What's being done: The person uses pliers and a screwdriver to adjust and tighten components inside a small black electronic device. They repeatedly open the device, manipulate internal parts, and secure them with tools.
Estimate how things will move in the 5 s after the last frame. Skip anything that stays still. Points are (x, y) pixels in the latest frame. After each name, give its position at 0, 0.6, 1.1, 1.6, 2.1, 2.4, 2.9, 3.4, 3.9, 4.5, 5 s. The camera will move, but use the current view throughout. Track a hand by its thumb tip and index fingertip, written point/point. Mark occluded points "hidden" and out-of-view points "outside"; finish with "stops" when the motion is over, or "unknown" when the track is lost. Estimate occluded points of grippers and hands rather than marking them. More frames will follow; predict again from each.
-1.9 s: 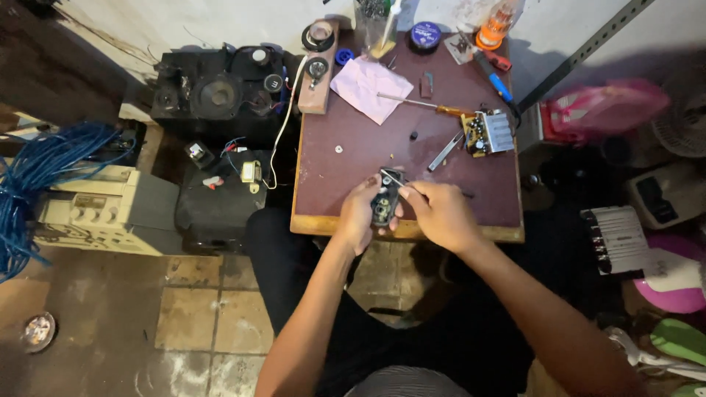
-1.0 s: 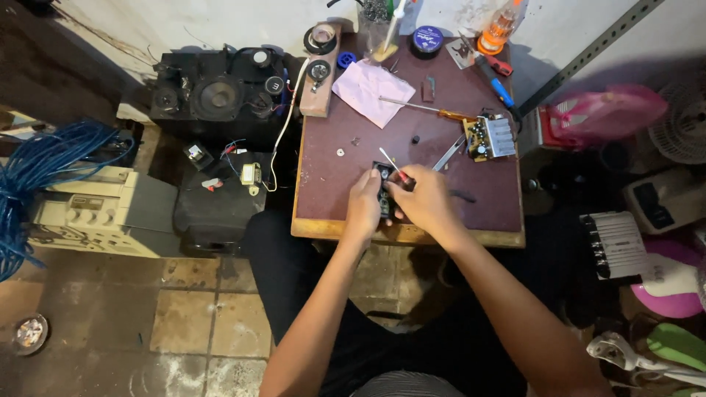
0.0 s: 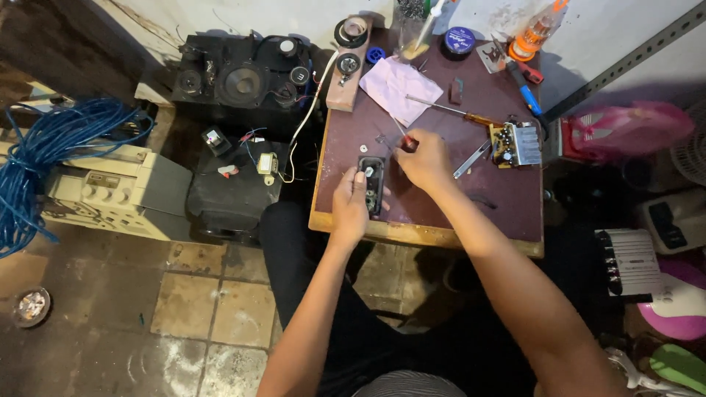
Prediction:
small black electronic device: (371, 184) (379, 182) (374, 181) (388, 195) (398, 204) (395, 212) (402, 218) (403, 216) (414, 213) stops
small red-handled screwdriver: (405, 136) (396, 179) (414, 148) (380, 134) (390, 135) (421, 134) (461, 209) (451, 216) (447, 217) (447, 215) (434, 211)
left hand: (356, 173)/(370, 167) (372, 176)/(375, 164) (370, 176)/(380, 163) (374, 194)/(394, 185) (385, 201)/(403, 186) (382, 190)/(399, 180) (398, 199)/(416, 195) (396, 194)/(407, 199) (403, 194)/(423, 191) (402, 190)/(419, 185) (409, 188)/(415, 186)
right hand: (399, 150)/(400, 146) (384, 178)/(382, 171) (397, 150)/(403, 152) (379, 146)/(388, 148) (387, 150)/(395, 146) (429, 143)/(415, 137) (470, 233)/(459, 207) (464, 239)/(453, 213) (459, 236)/(444, 210) (457, 231)/(445, 209) (448, 227)/(435, 213)

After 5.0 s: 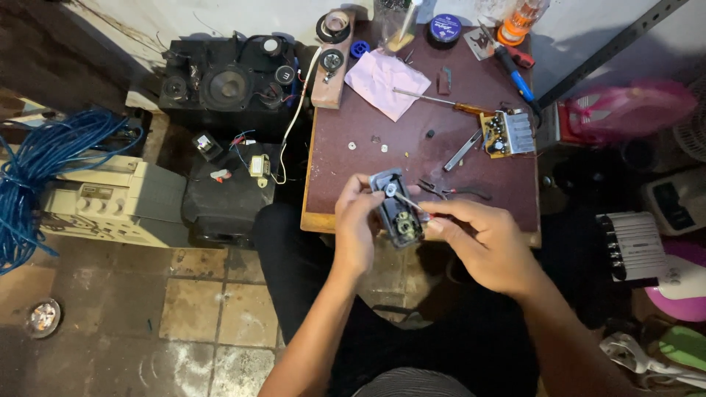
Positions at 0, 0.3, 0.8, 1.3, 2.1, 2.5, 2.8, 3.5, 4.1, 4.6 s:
small black electronic device: (397, 207) (389, 201) (394, 202) (391, 200) (387, 194) (388, 194) (390, 194) (387, 194) stops
small red-handled screwdriver: (419, 208) (409, 209) (415, 203) (410, 201) (401, 196) (401, 196) (404, 196) (407, 193) (408, 198) (405, 200)
left hand: (393, 186)/(400, 183) (360, 165)/(395, 154) (369, 165)/(410, 162) (369, 163)/(403, 178) (369, 161)/(398, 175) (370, 160)/(397, 174) (368, 161)/(396, 176) (366, 162)/(399, 174) (371, 162)/(401, 181) (376, 163)/(401, 183)
right hand: (434, 224)/(421, 210) (415, 217)/(403, 204) (422, 213)/(411, 200) (416, 213)/(412, 205) (404, 199)/(404, 200) (407, 198)/(407, 201) (410, 198)/(408, 203) (411, 199)/(413, 196) (414, 197)/(412, 197) (404, 205)/(406, 205)

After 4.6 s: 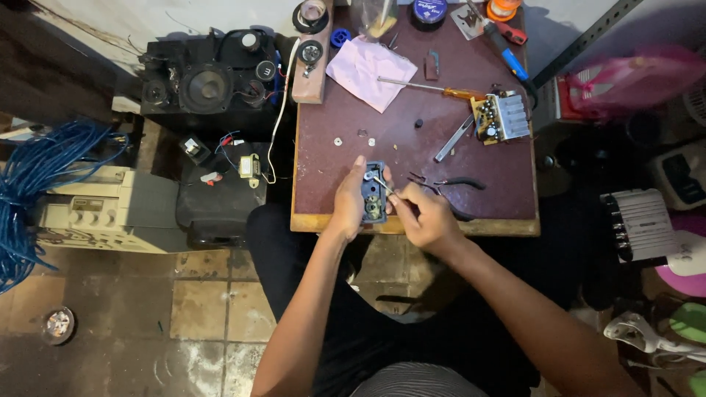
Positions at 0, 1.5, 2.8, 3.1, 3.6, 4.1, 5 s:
left hand: (362, 159)/(389, 178) (376, 162)/(394, 193) (369, 161)/(392, 199) (370, 157)/(401, 189) (379, 160)/(401, 188) (378, 160)/(403, 188) (370, 153)/(388, 168)
right hand: (394, 201)/(396, 200) (409, 199)/(414, 203) (400, 193)/(409, 201) (407, 197)/(416, 201) (410, 196)/(417, 204) (401, 198)/(404, 210) (402, 185)/(407, 197)

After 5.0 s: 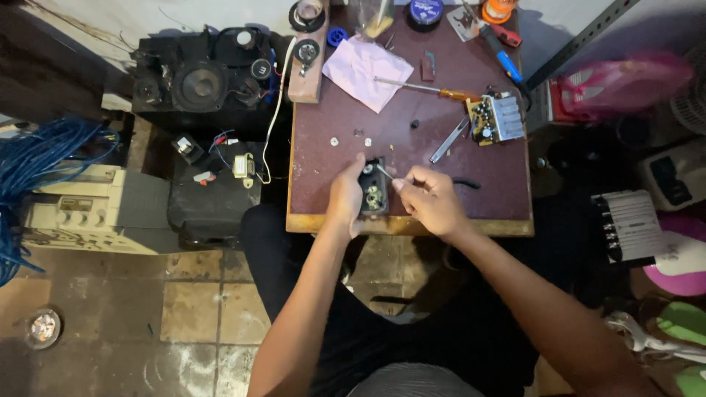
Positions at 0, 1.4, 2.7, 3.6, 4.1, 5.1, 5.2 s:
small black electronic device: (373, 186) (376, 186) (417, 185) (424, 199) (426, 199) (401, 190) (392, 180)
small red-handled screwdriver: (397, 182) (393, 185) (456, 183) (462, 190) (466, 189) (432, 170) (424, 164)
left hand: (367, 152)/(385, 168) (356, 155)/(381, 152) (371, 174)/(391, 162) (402, 206)/(399, 197) (392, 206)/(395, 196) (370, 214)/(357, 181) (363, 210)/(347, 176)
right hand: (399, 185)/(403, 197) (399, 188)/(399, 195) (419, 202)/(429, 173) (434, 208)/(437, 174) (438, 207)/(438, 174) (421, 193)/(411, 170) (411, 185)/(402, 161)

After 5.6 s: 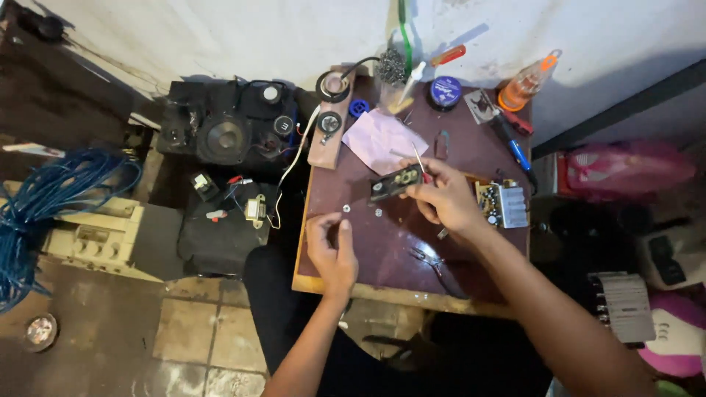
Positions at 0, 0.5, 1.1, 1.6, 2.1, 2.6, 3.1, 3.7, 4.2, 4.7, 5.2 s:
small black electronic device: (397, 182) (393, 176) (374, 194) (379, 195) (378, 195) (379, 196) (380, 196) (383, 196) (380, 198) (381, 194) (386, 194)
small red-handled screwdriver: (425, 172) (419, 186) (407, 196) (398, 199) stops
left hand: (344, 222)/(340, 217) (353, 181)/(366, 165) (353, 171)/(389, 169) (361, 166)/(393, 188) (359, 166)/(393, 189) (365, 165)/(395, 192) (370, 170)/(398, 188) (374, 168)/(398, 194) (370, 169)/(398, 189) (371, 167)/(397, 188) (374, 172)/(393, 191)
right hand: (408, 188)/(403, 163) (398, 200)/(409, 170) (412, 203)/(403, 204) (401, 206)/(394, 195) (402, 205)/(394, 196) (402, 204)/(395, 196) (404, 200)/(405, 211) (400, 198)/(405, 211) (401, 204)/(407, 209) (393, 195)/(398, 204) (398, 198)/(402, 204)

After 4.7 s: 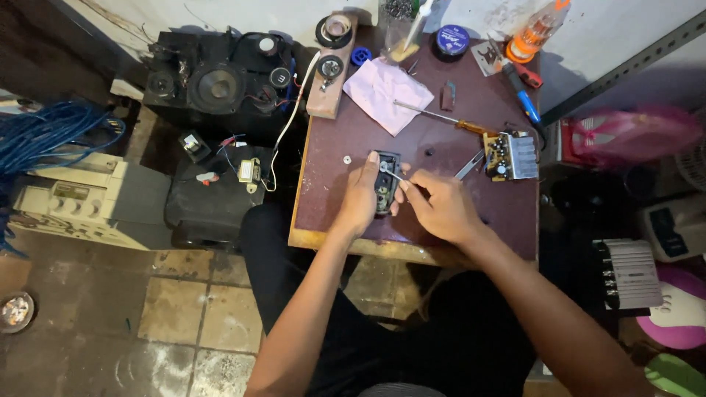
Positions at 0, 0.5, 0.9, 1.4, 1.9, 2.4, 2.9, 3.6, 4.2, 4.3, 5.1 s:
small red-handled screwdriver: (404, 182) (407, 184) (412, 183) (420, 188) (415, 188) (415, 188) (410, 187) (417, 185) (417, 186) (417, 187) (409, 188)
left hand: (374, 151)/(403, 176) (377, 157)/(398, 178) (379, 158)/(403, 178) (384, 160)/(402, 171) (382, 168)/(400, 175) (388, 166)/(402, 180) (380, 164)/(395, 173) (393, 174)/(403, 161) (392, 169)/(405, 166) (391, 169)/(404, 168) (385, 163)/(401, 173)
right hand: (398, 184)/(403, 194) (404, 187)/(407, 193) (420, 192)/(421, 193) (422, 195)/(427, 193) (424, 197)/(429, 207) (422, 195)/(431, 204) (408, 190)/(418, 194) (418, 188)/(422, 191) (417, 192)/(422, 192) (420, 192)/(422, 192) (414, 191)/(418, 201)

